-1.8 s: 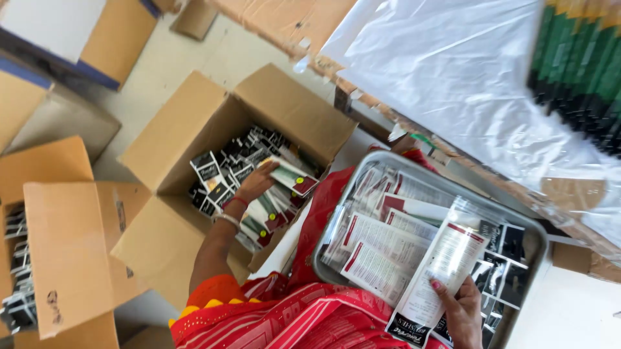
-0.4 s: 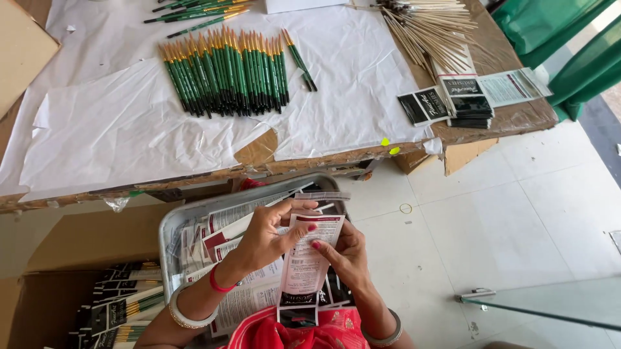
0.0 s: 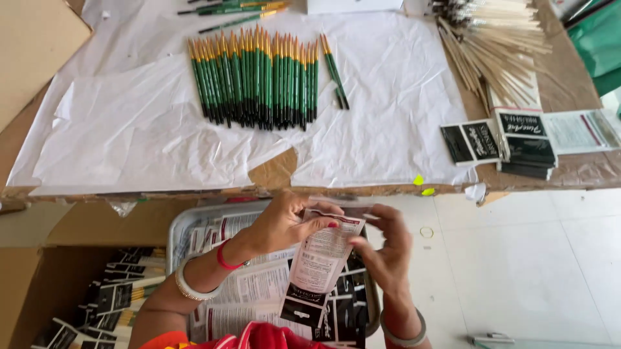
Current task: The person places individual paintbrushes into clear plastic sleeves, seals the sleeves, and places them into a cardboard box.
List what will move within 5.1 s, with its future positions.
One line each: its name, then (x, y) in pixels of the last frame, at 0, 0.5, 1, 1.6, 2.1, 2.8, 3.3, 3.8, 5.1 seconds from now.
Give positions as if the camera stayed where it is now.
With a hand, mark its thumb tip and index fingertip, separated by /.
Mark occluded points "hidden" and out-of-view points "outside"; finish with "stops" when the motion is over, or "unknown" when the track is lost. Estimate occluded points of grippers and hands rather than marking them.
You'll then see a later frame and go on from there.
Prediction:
packet of green paintbrushes: (320, 267) (301, 239) (318, 231) (315, 217) (311, 224) (313, 224) (313, 221) (306, 227) (306, 227)
left hand: (333, 218)/(340, 207) (306, 167)/(318, 167) (316, 165)/(324, 163) (308, 148)/(319, 151) (304, 153)/(314, 151) (312, 153)/(320, 149) (310, 152)/(319, 148) (304, 154)/(314, 149) (311, 163)/(318, 148)
right hand: (354, 227)/(370, 207) (384, 145)/(387, 144) (398, 137)/(401, 143) (395, 129)/(398, 138) (393, 127)/(395, 137) (399, 126)/(399, 137) (399, 126)/(400, 137) (405, 121)/(405, 133) (304, 157)/(304, 145)

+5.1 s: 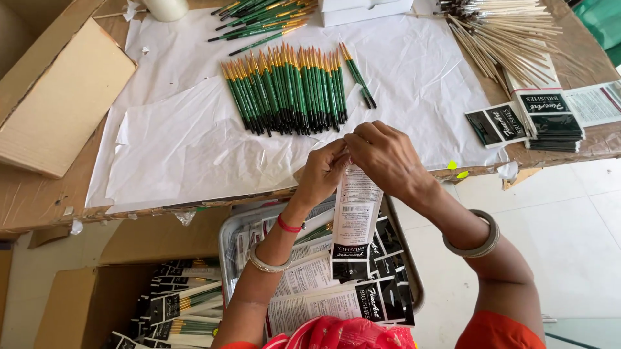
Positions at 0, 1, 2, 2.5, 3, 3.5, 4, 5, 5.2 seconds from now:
packet of green paintbrushes: (355, 215) (354, 212) (358, 217) (360, 217) (360, 216) (370, 224) (233, 113) (162, 134) (162, 134)
packet of green paintbrushes: hidden hidden hidden hidden hidden hidden hidden (314, 278) (291, 246)
left hand: (353, 159)/(358, 144) (352, 154)/(355, 136) (347, 157)/(346, 156) (340, 166)/(350, 165) (344, 167)/(348, 159) (324, 155)/(329, 154) (341, 148)/(349, 152) (251, 265)/(263, 261) (214, 272)/(218, 261)
right hand: (352, 150)/(352, 139) (499, 229)/(504, 221) (384, 153)/(382, 152) (393, 160)/(387, 159) (388, 169)/(392, 158) (382, 208)/(384, 183) (277, 180)/(251, 167) (337, 275)/(330, 261) (339, 254)/(340, 243)

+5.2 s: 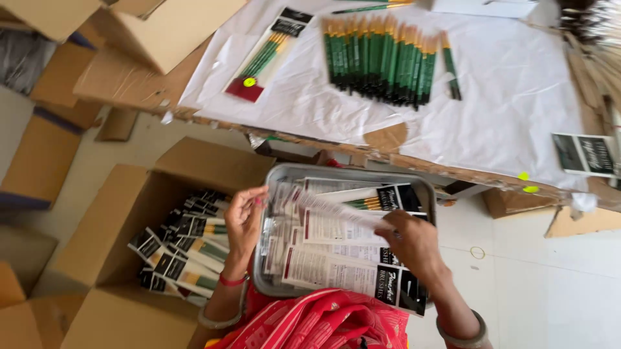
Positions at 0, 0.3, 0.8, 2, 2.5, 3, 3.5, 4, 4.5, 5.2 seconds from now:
packet of green paintbrushes: (335, 210) (385, 212) (378, 240) (367, 240) (355, 244) (341, 244) (305, 81) (249, 46) stops
packet of green paintbrushes: hidden hidden hidden hidden hidden hidden (350, 276) (344, 263) (362, 230) (388, 222)
left hand: (261, 204)/(268, 196) (329, 228)/(342, 203) (376, 201)/(384, 198) (366, 208)/(374, 185) (346, 217)/(354, 212) (335, 218)/(334, 213) (313, 247)/(316, 241) (304, 260)/(306, 253) (329, 220)/(318, 190) (406, 189)/(414, 181)
right hand: (376, 235)/(381, 226) (373, 253)/(377, 239) (381, 251)/(398, 226) (414, 228)/(420, 206) (401, 226)/(400, 226) (381, 228)/(389, 204) (351, 107)/(355, 77) (351, 282)/(342, 250) (357, 256)/(363, 241) (439, 197)/(456, 186)

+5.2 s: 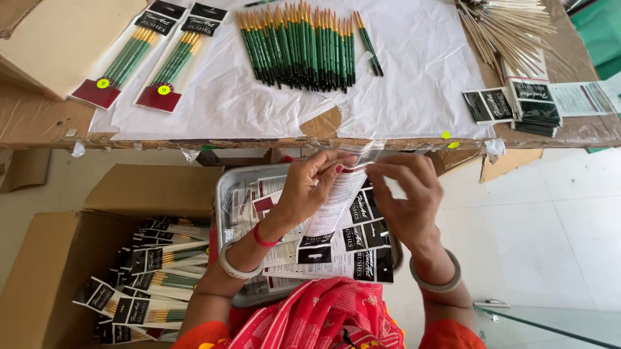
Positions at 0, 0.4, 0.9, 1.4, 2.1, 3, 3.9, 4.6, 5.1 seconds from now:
packet of green paintbrushes: (332, 206) (318, 211) (317, 219) (315, 215) (312, 232) (133, 75) stops
packet of green paintbrushes: hidden hidden hidden hidden (324, 218) (324, 218) (312, 225) (336, 210) (325, 225)
left hand: (342, 168)/(347, 158) (340, 176)/(349, 161) (318, 188)/(325, 164) (302, 182)/(304, 173) (269, 191)/(269, 194) (269, 254)/(265, 242) (244, 220)/(242, 211) (339, 192)/(344, 181) (335, 189)/(340, 180)
right hand: (370, 169)/(382, 155) (346, 161)/(347, 150) (405, 184)/(402, 169) (355, 179)/(350, 180) (324, 229)/(319, 215) (320, 252)/(308, 232) (317, 220)/(312, 212) (330, 229)/(337, 212) (341, 187)/(336, 163)

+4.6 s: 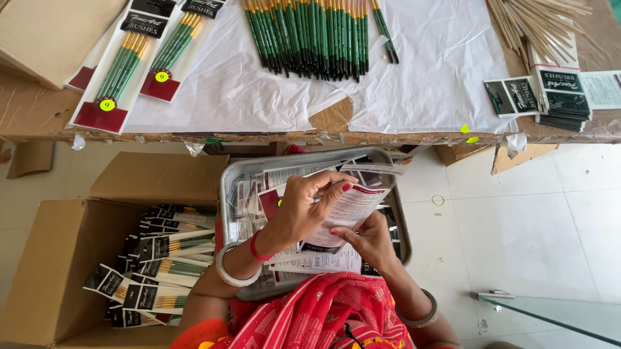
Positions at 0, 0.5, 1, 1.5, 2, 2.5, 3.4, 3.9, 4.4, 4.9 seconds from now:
packet of green paintbrushes: (344, 208) (334, 225) (338, 224) (322, 221) (316, 224) (306, 230) (221, 154) (205, 15) stops
packet of green paintbrushes: (281, 199) (281, 199) (281, 199) (281, 199) (281, 199) (281, 199) (281, 199) (281, 199) (344, 186) (348, 190)
left hand: (349, 192)/(354, 180) (344, 188)/(350, 179) (343, 203)/(359, 187) (321, 186)/(318, 181) (301, 194)/(310, 190) (300, 199)/(297, 189) (209, 162)/(219, 195) (296, 169)/(296, 161) (308, 211)/(310, 177) (307, 210)/(303, 166)
right hand: (339, 228)/(345, 210) (351, 187)/(347, 162) (463, 194)/(461, 179) (365, 185)/(365, 184) (357, 189)/(352, 189) (349, 197)/(350, 193) (334, 233)/(347, 197) (331, 255)/(331, 228) (333, 246)/(335, 209) (325, 237)/(335, 208)

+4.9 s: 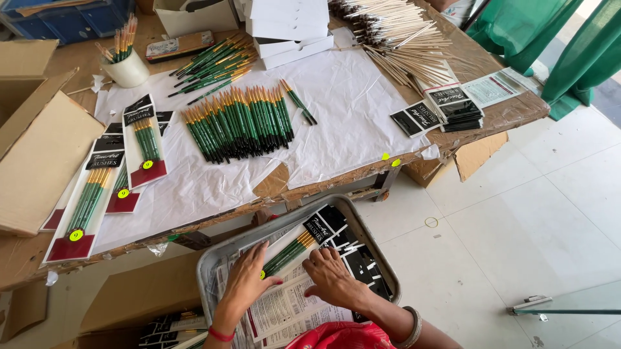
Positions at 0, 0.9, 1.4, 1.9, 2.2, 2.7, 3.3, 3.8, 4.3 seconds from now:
packet of green paintbrushes: (296, 296) (298, 295) (308, 260) (315, 270) (296, 276) (236, 297) (265, 295) (276, 282) (252, 285)
left hand: (280, 274)/(265, 235) (149, 317)/(94, 320) (240, 276)/(221, 249) (44, 303)/(28, 294) (285, 264)/(279, 226) (287, 239)/(293, 226) (292, 253)/(293, 229) (285, 251)/(286, 247) (270, 280)/(275, 273)
right hand: (306, 296)/(307, 263) (309, 292)/(313, 288) (306, 281)/(305, 261) (308, 276)/(311, 243) (303, 283)/(305, 255) (287, 231)/(283, 218) (413, 196)/(408, 190) (328, 239)/(327, 239) (328, 254)/(316, 255)

